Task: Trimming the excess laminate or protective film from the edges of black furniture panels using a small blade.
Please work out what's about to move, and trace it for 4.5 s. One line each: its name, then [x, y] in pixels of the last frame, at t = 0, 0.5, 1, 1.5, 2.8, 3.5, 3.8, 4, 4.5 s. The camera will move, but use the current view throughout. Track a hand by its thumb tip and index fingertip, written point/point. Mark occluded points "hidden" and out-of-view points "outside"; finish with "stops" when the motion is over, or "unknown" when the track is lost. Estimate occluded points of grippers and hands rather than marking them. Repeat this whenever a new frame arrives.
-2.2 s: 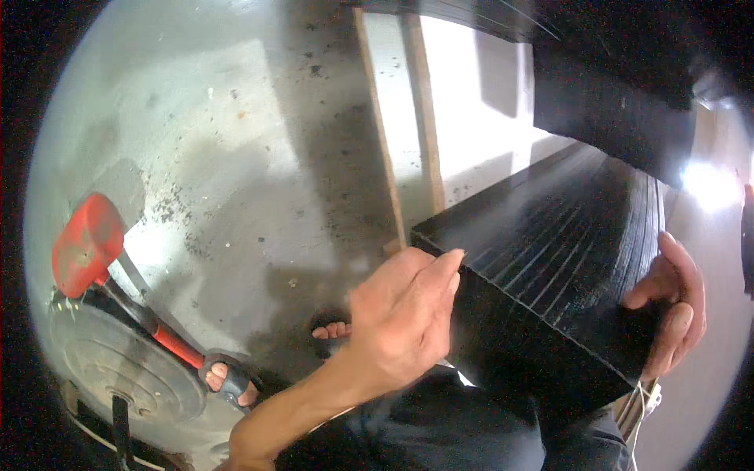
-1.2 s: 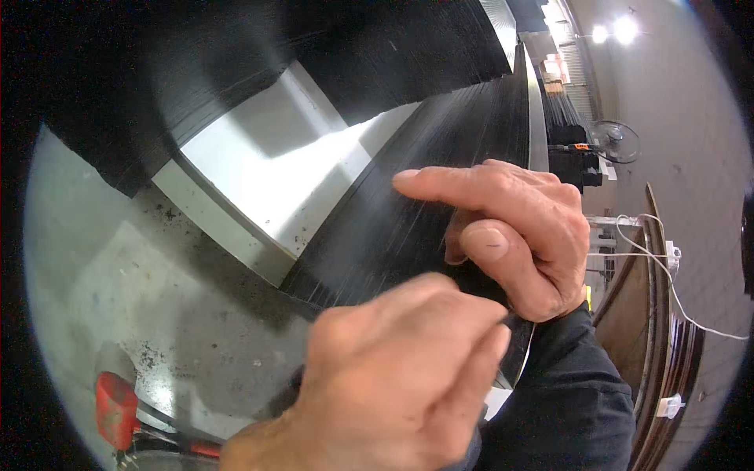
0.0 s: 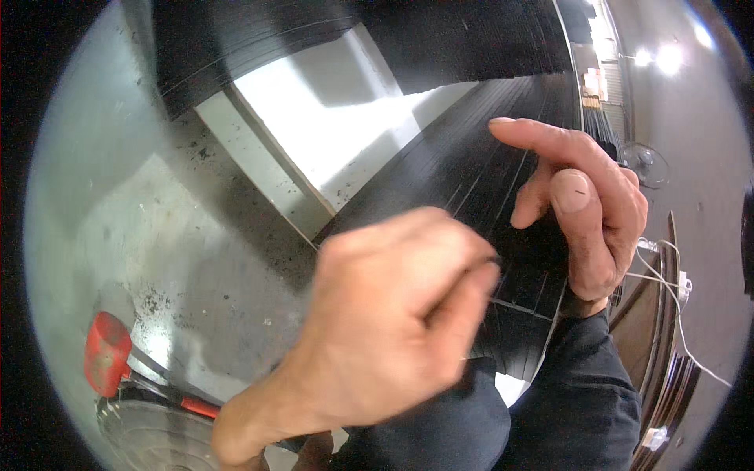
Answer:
small flat dark metal blade: [497, 263] [318, 311] [250, 324] [250, 324] [250, 324] [250, 324] [250, 324] [250, 324] [255, 300]
left hand: [474, 271]/[481, 262] [291, 243]/[291, 242] [486, 317]/[516, 237] [384, 260]/[394, 223] [503, 309]/[520, 240] [496, 291]/[509, 256] [404, 263]/[408, 229] [397, 260]/[402, 230] [267, 306]/[247, 290]
right hand: [581, 180]/[507, 129] [586, 186]/[520, 132] [554, 176]/[519, 136] [530, 193]/[500, 156] [538, 168]/[510, 134] [533, 184]/[503, 141] [547, 174]/[502, 133] [539, 180]/[492, 135] [553, 185]/[501, 132]

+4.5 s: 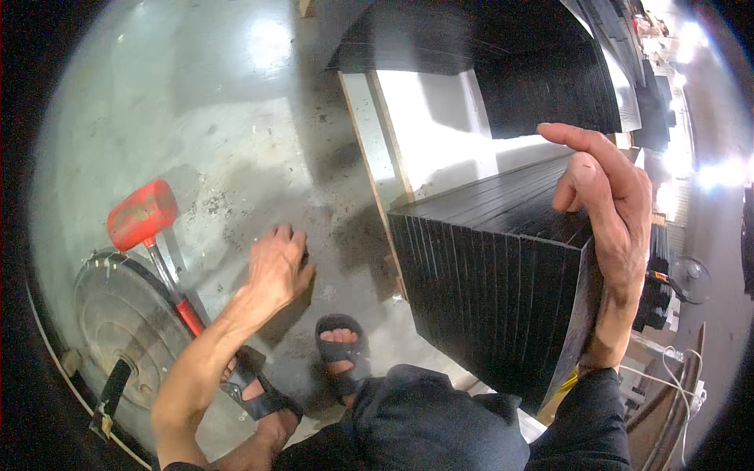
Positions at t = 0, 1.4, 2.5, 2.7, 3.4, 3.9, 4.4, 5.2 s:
small flat dark metal blade: [304, 256] [434, 277] [434, 272] [434, 270] [440, 262] [442, 264] hidden hidden
left hand: [311, 268]/[301, 244] [441, 208]/[440, 203] [445, 202]/[443, 199] [436, 202]/[436, 203] [443, 200]/[443, 204] [445, 202]/[446, 208] [507, 195]/[500, 200] [489, 165]/[481, 171]
right hand: [580, 155]/[551, 133] [585, 145]/[554, 130] [583, 149]/[552, 133] [582, 149]/[551, 133] [588, 142]/[552, 129] stops

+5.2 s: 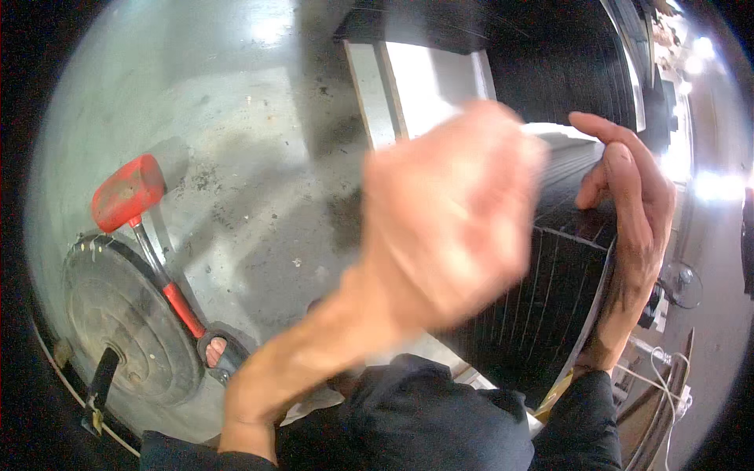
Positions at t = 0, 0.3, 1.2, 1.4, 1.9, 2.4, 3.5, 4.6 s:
left hand: [516, 150]/[507, 155] [389, 178]/[389, 179] [494, 212]/[493, 207] [403, 162]/[397, 175] [519, 239]/[522, 217] [390, 165]/[386, 170] [395, 167]/[390, 171] [403, 170]/[395, 179]
right hand: [621, 140]/[584, 122] [632, 142]/[597, 128] [632, 137]/[598, 122] [624, 140]/[586, 125] [617, 137]/[580, 121] [624, 136]/[587, 123] [628, 137]/[589, 157] [623, 137]/[587, 124]

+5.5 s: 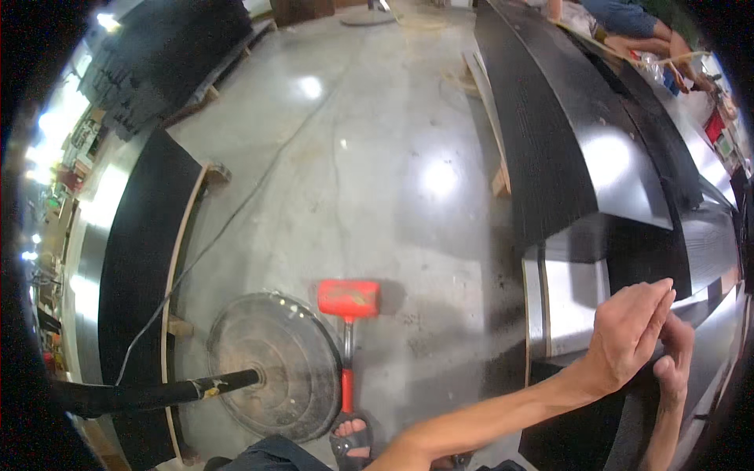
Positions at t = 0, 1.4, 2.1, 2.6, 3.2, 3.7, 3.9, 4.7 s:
small flat dark metal blade: hidden [646, 298] [644, 296] [644, 292] [663, 286] stops
left hand: [666, 299]/[668, 279] [593, 390]/[616, 363] [583, 374]/[595, 363] [587, 380]/[600, 357] [589, 375]/[605, 360] [569, 366]/[579, 357] [579, 374]/[591, 359] [561, 346]/[565, 339]
right hand: [662, 367]/[650, 311] [642, 327]/[635, 327] [640, 327]/[629, 321] [641, 325]/[630, 324] [652, 319]/[643, 319] [649, 316]/[642, 312] [650, 319]/[643, 313] [654, 317]/[649, 309]

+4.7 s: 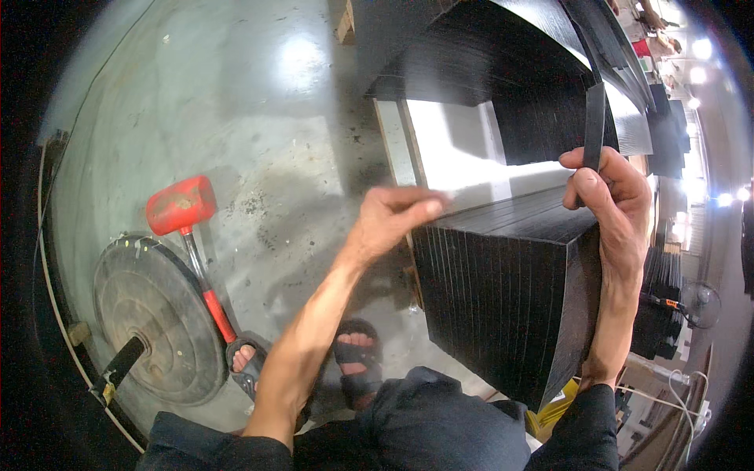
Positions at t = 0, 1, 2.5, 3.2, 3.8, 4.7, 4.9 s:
small flat dark metal blade: [594, 130] hidden [405, 214] [405, 213] [405, 209] [400, 211] [417, 216]
left hand: [438, 208]/[442, 199] [368, 189]/[369, 186] [402, 232]/[398, 221] [402, 228]/[399, 217] [399, 222]/[398, 213] [395, 227]/[391, 216] [416, 236]/[414, 222]
right hand: [578, 168]/[566, 158] [545, 180]/[533, 157] [562, 178]/[550, 165] [564, 176]/[552, 161] [560, 173]/[551, 159] [560, 172]/[554, 152] [572, 173]/[559, 159]

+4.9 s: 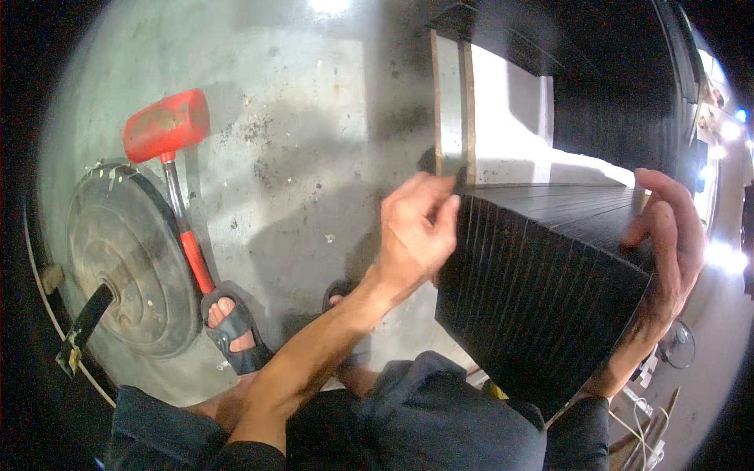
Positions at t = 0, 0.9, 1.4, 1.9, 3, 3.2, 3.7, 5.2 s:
small flat dark metal blade: [458, 181] [613, 242] [577, 205] [439, 177] [544, 207] [446, 182] [440, 187] [479, 196]
left hand: [453, 205]/[453, 187] [597, 268]/[606, 247] [570, 233]/[565, 222] [435, 195]/[426, 188] [511, 209]/[503, 199] [431, 192]/[427, 187] [426, 203]/[438, 181] [460, 221]/[476, 190]
right hand: [664, 200]/[645, 176] [645, 198]/[626, 177] [651, 196]/[630, 177] [664, 185]/[638, 169] [673, 199]/[648, 186] stops

